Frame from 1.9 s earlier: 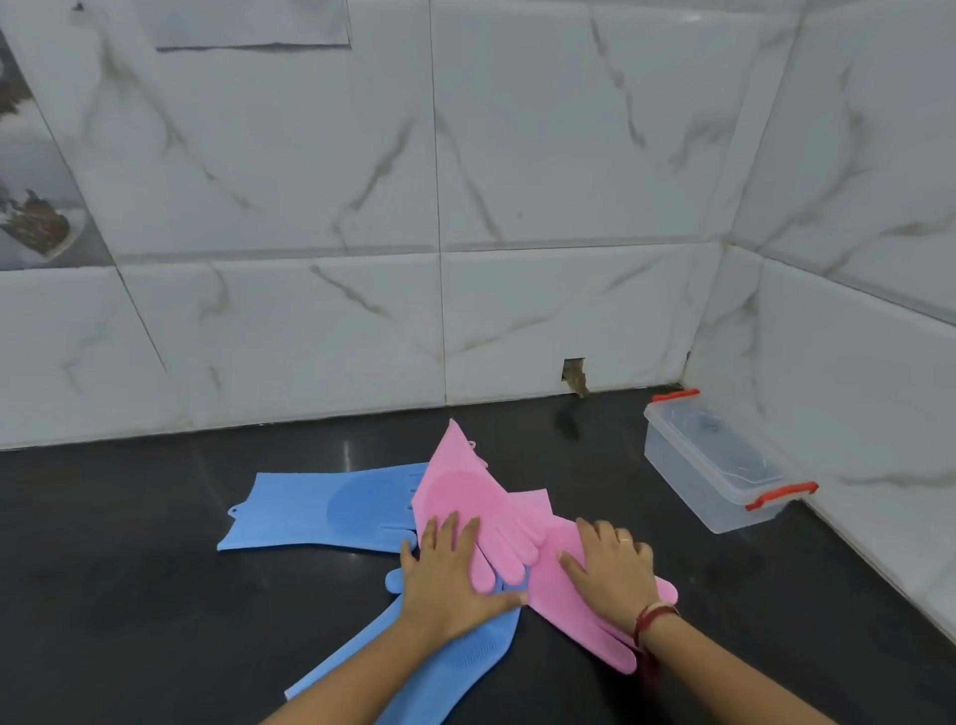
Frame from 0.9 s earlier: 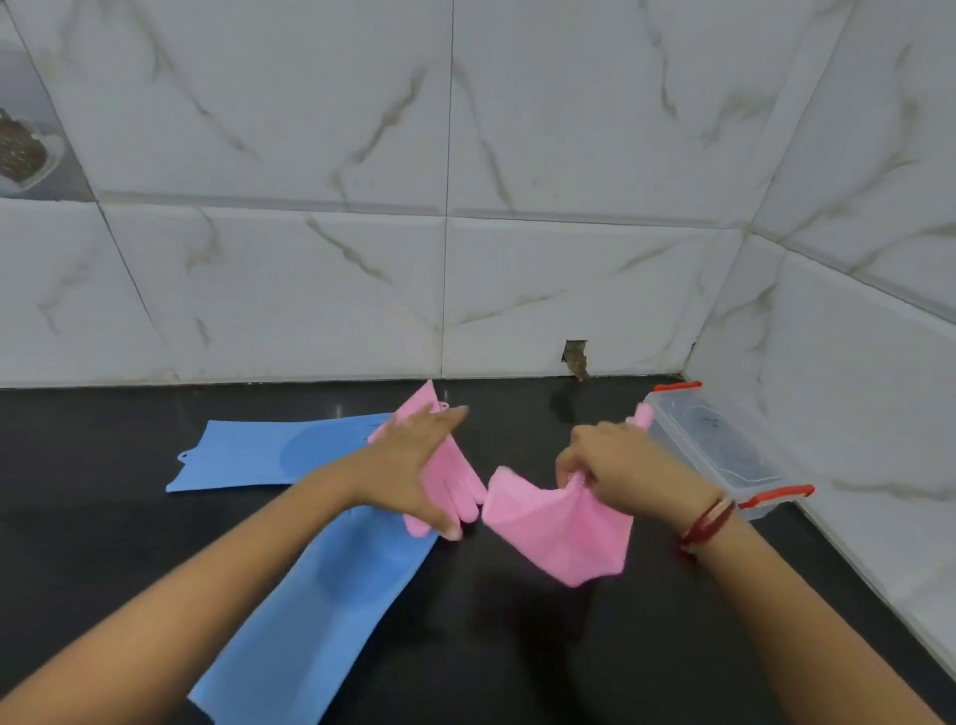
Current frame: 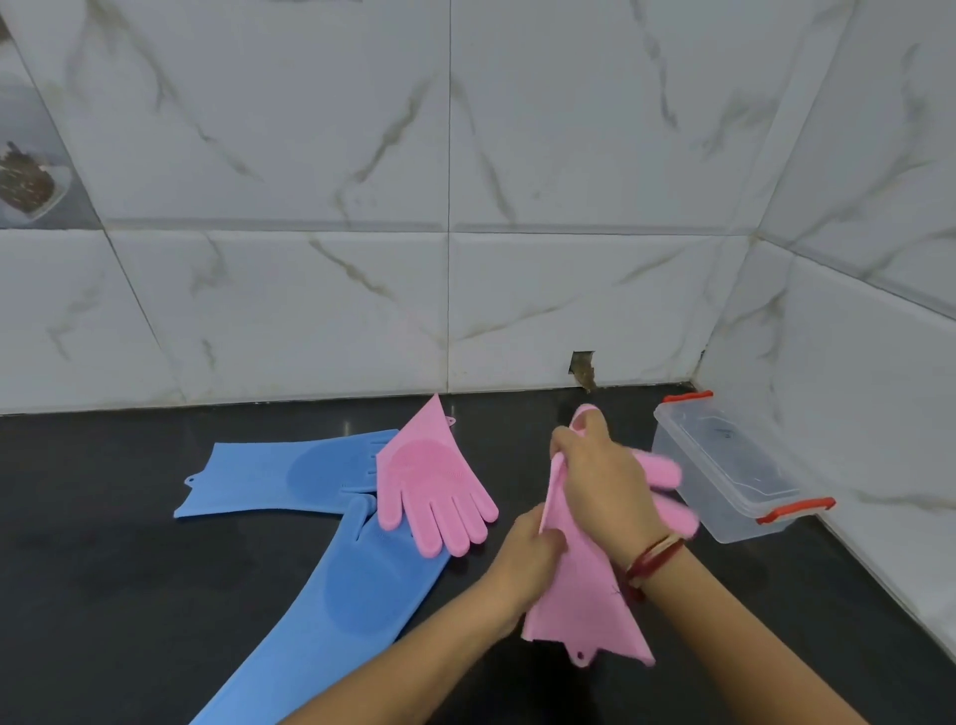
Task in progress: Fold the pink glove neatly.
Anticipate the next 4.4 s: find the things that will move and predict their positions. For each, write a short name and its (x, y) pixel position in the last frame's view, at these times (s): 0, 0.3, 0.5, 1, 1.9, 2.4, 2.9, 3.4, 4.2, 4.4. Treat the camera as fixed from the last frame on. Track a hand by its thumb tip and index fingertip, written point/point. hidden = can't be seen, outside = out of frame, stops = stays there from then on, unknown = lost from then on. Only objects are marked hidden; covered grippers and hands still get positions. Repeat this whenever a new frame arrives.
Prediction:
pink rubber glove: (586, 568) (533, 581) (537, 607) (546, 615) (626, 673) hidden hidden hidden (565, 610) (568, 591)
pink rubber glove: (430, 478) (430, 478) (430, 478) (425, 478) (533, 553) (561, 588) (570, 577) (576, 594) (562, 561) (561, 549)
left hand: (563, 533)/(573, 514) (524, 609)/(534, 610) (524, 627)/(526, 652) (448, 557)/(437, 481) (510, 380)/(518, 412) (520, 519)/(514, 488) (516, 501)/(510, 475) (515, 534)/(524, 502) (524, 704)/(519, 650) (528, 590)/(504, 622)
right hand: (575, 456)/(560, 453) (532, 529)/(501, 484) (511, 566)/(513, 518) (538, 574)/(524, 527) (562, 479)/(542, 480) (582, 551)/(564, 529) (587, 516)/(582, 500) (645, 582)/(611, 563) (594, 608)/(596, 626) (627, 595)/(622, 595)

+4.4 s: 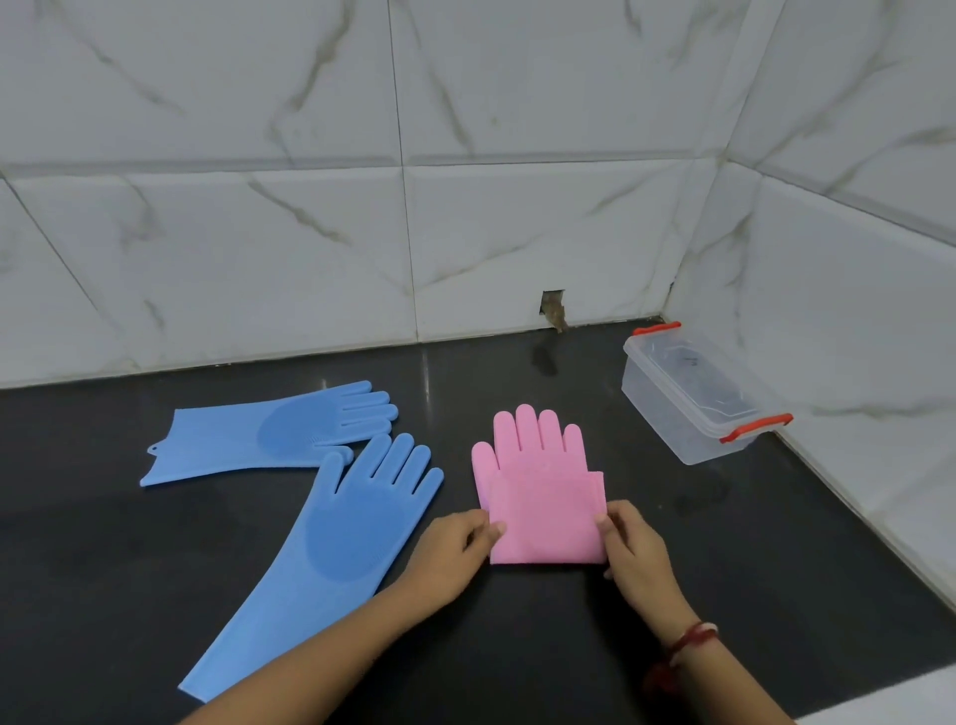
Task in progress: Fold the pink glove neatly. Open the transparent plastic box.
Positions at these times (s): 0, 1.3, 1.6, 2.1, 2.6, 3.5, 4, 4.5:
pink rubber glove: (544, 520) (534, 518) (527, 498) (521, 496) (518, 495) (514, 495) (527, 496) (533, 498)
pink rubber glove: (535, 481) (532, 493) (527, 494) (521, 492) (518, 491) (514, 490) (528, 491) (535, 492)
left hand: (505, 523)/(483, 554) (486, 490)/(479, 530) (481, 456)/(497, 473) (476, 452)/(468, 463) (545, 525)/(518, 452) (551, 533)/(512, 447) (570, 534)/(548, 458) (691, 456)/(660, 396)
right hand: (599, 518)/(594, 519) (575, 528)/(564, 518) (565, 473)/(553, 469) (571, 472)/(580, 466) (524, 474)/(522, 438) (523, 473)/(530, 430) (603, 497)/(623, 464) (755, 455)/(757, 412)

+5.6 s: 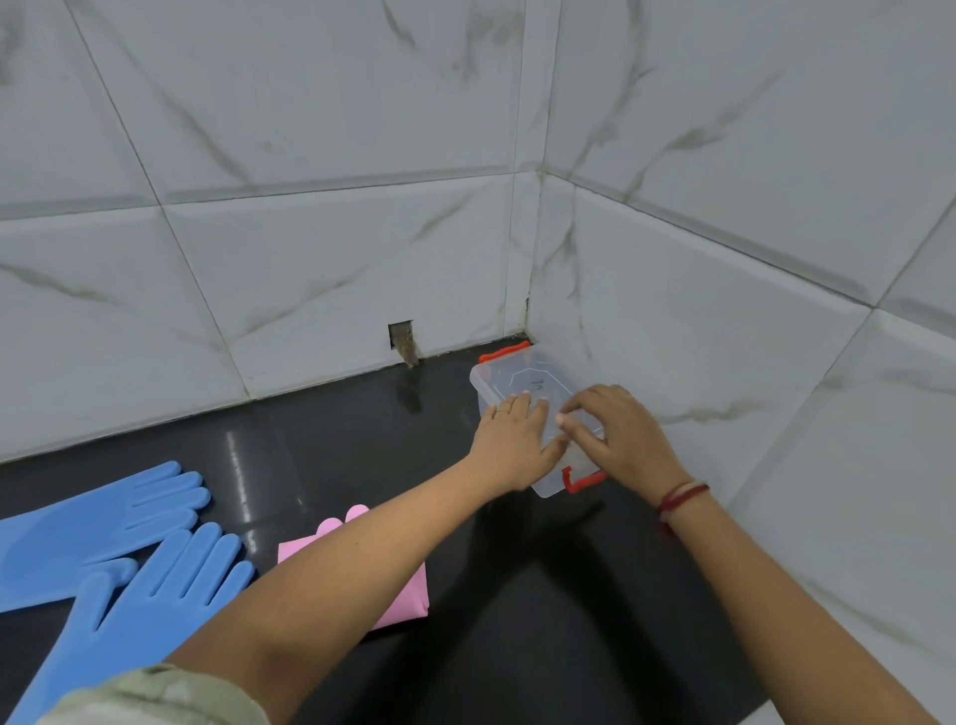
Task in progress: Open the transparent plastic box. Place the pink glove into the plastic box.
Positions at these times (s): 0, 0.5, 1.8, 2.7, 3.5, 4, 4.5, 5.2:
pink rubber glove: (373, 583) (373, 583) (373, 583) (373, 583) (373, 583) (354, 564) (370, 540) (362, 626)
pink rubber glove: (366, 576) (366, 576) (366, 576) (366, 576) (366, 576) (354, 560) (368, 536) (359, 622)
transparent plastic box lid: (535, 401) (553, 399) (556, 426) (590, 407) (649, 578) stops
left hand: (565, 429)/(544, 397) (501, 354)/(487, 358) (491, 374)/(496, 375) (475, 350)/(475, 359) (508, 471)/(506, 449) (413, 614)/(415, 559) (352, 583)/(359, 547) (311, 702)/(332, 623)
right hand: (556, 419)/(565, 418) (537, 419)/(539, 393) (515, 358)/(492, 363) (600, 314)/(562, 307) (761, 670)/(723, 672) (609, 665)/(589, 648) (371, 652)/(375, 661) (356, 607)/(352, 599)

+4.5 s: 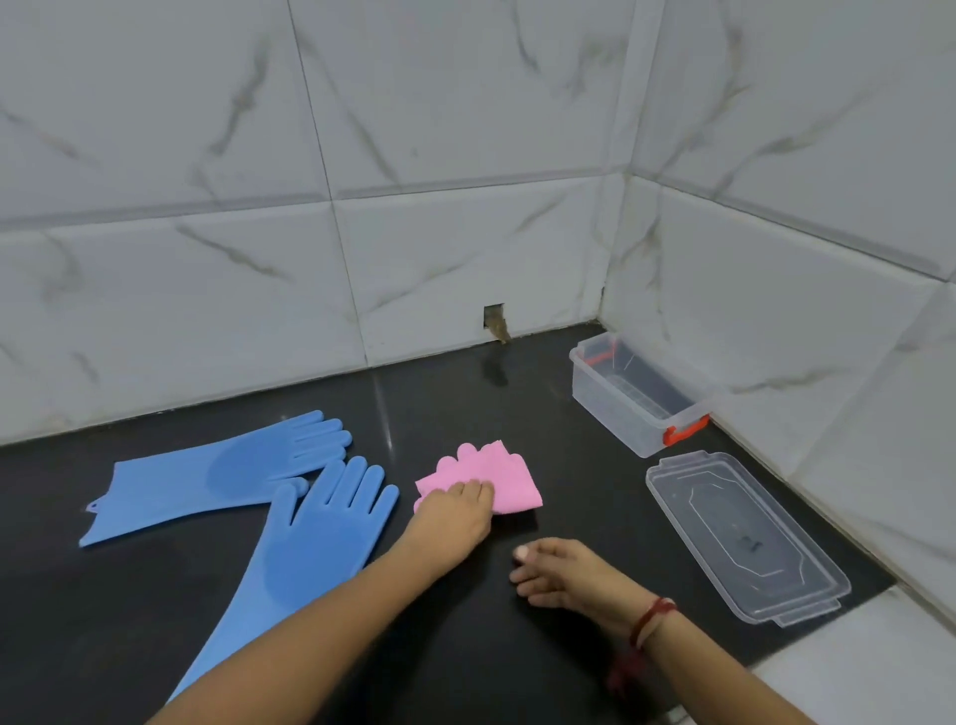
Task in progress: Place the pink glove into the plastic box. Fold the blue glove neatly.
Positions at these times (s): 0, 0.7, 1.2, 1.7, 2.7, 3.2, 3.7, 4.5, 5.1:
pink rubber glove: (481, 481) (487, 542) (491, 495) (551, 458) (630, 392) (623, 412) (623, 422) (624, 406) (624, 406)
pink rubber glove: (481, 477) (487, 537) (490, 490) (551, 454) (630, 388) (623, 408) (623, 418) (625, 403) (625, 403)
blue rubber glove: (291, 583) (291, 583) (291, 583) (291, 583) (291, 583) (291, 583) (291, 583) (299, 602) (377, 589)
left hand: (483, 503)/(484, 479) (470, 578)/(476, 527) (466, 507)/(468, 496) (533, 453)/(538, 468) (630, 344)/(625, 353) (619, 366)/(613, 366) (630, 395)/(621, 382) (269, 578)/(231, 557) (343, 564)/(336, 559)
right hand: (511, 547)/(510, 558) (493, 517)/(485, 515) (509, 460)/(493, 450) (586, 428)/(564, 413) (654, 368)/(652, 367) (654, 377)/(652, 381) (630, 408)/(633, 399) (355, 537)/(364, 540) (440, 493)/(438, 483)

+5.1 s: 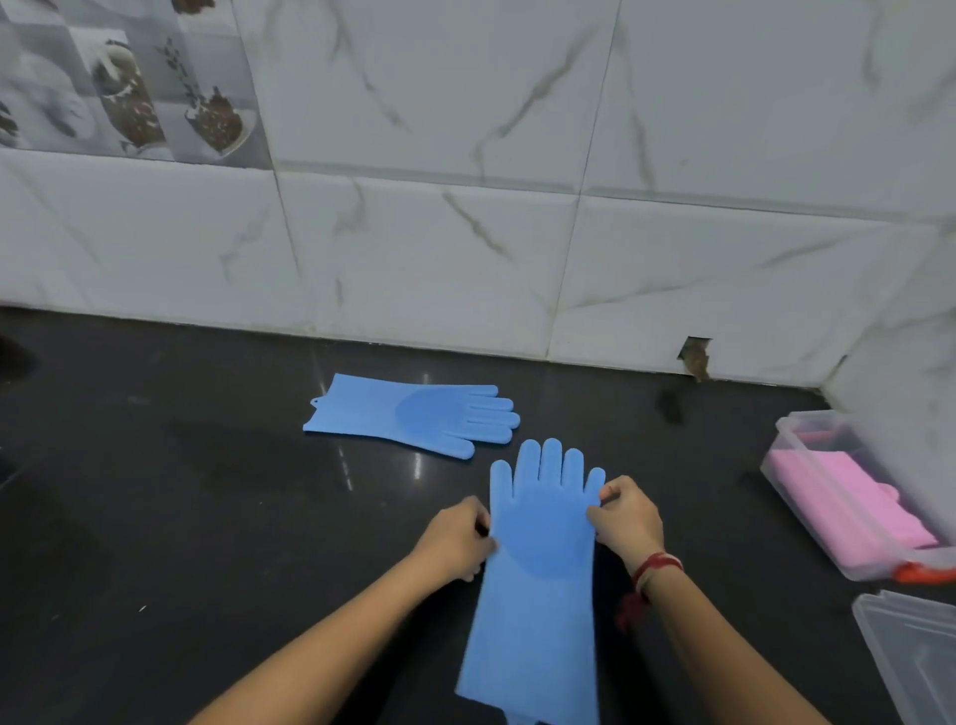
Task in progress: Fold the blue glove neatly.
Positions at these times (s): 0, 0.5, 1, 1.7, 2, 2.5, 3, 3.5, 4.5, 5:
blue rubber glove: (538, 583) (620, 547) (643, 564) (643, 564) (643, 564) (643, 564) hidden hidden (686, 567) (678, 556)
blue rubber glove: (411, 414) (403, 414) (404, 414) (605, 548) (612, 573) (600, 571) (598, 568) (600, 571) (598, 522) (596, 521)
left hand: (492, 538)/(488, 531) (500, 452)/(478, 414) (451, 429)/(454, 436) (567, 412)/(580, 430) (568, 477)/(569, 469) (569, 465)/(555, 441) (564, 515)/(566, 465) (560, 608)/(595, 600) (574, 553)/(542, 582) (569, 537)/(561, 550)
right hand: (599, 513)/(600, 502) (646, 494)/(655, 477) (592, 493)/(595, 482) (630, 446)/(614, 438) (633, 515)/(631, 499) (635, 518)/(649, 488) (656, 568)/(659, 525) (704, 635)/(644, 602) (671, 572)/(683, 602) (665, 562)/(663, 582)

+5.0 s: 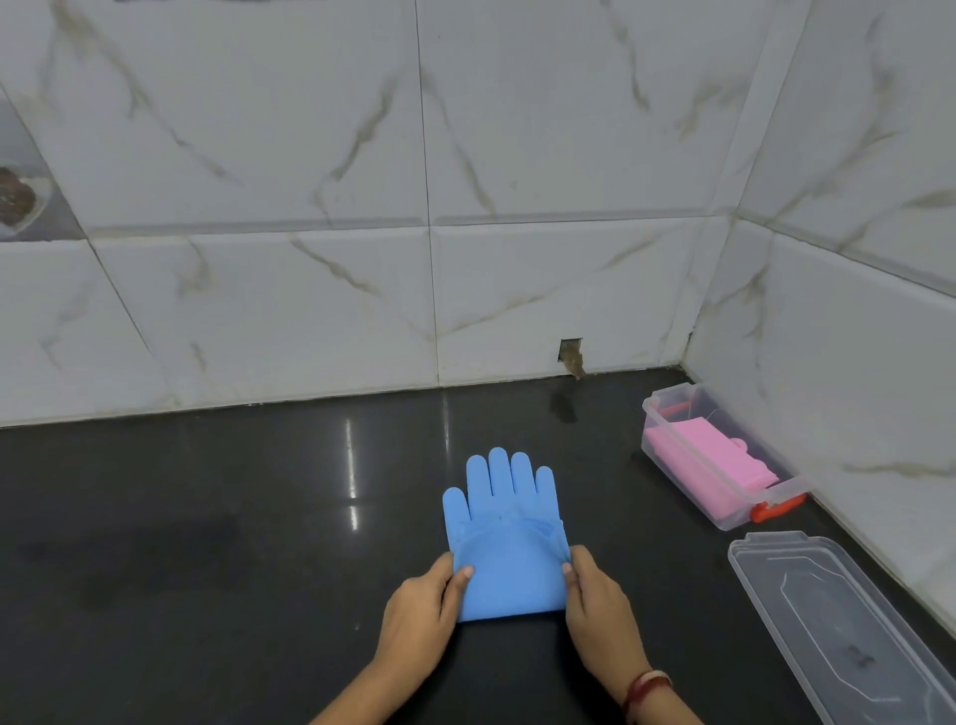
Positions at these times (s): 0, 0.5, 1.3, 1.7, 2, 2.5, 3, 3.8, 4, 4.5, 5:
blue rubber glove: (511, 568) (501, 557) (502, 554) (508, 551) (506, 527) (493, 500) (491, 475) (492, 489) (486, 490) (493, 482) (486, 518)
blue rubber glove: (506, 535) (504, 535) (505, 536) (508, 532) (508, 514) (494, 511) (495, 503) (497, 508) (491, 505) (495, 495) (493, 531)
left hand: (467, 563)/(466, 578) (464, 555)/(472, 530) (473, 638)/(475, 541) (476, 601)/(485, 535) (474, 521)/(445, 555) (446, 477)/(456, 511) (504, 547)/(505, 488) (513, 561)/(461, 481) (530, 592)/(513, 517) (512, 520)/(503, 478) (488, 559)/(486, 517)
right hand: (562, 561)/(560, 583) (544, 554)/(543, 526) (528, 604)/(539, 521) (539, 631)/(531, 529) (552, 561)/(538, 544) (529, 500)/(538, 476) (526, 500)/(521, 488) (509, 513)/(540, 470) (532, 500)/(563, 482) (558, 502)/(527, 551) (496, 522)/(494, 524)

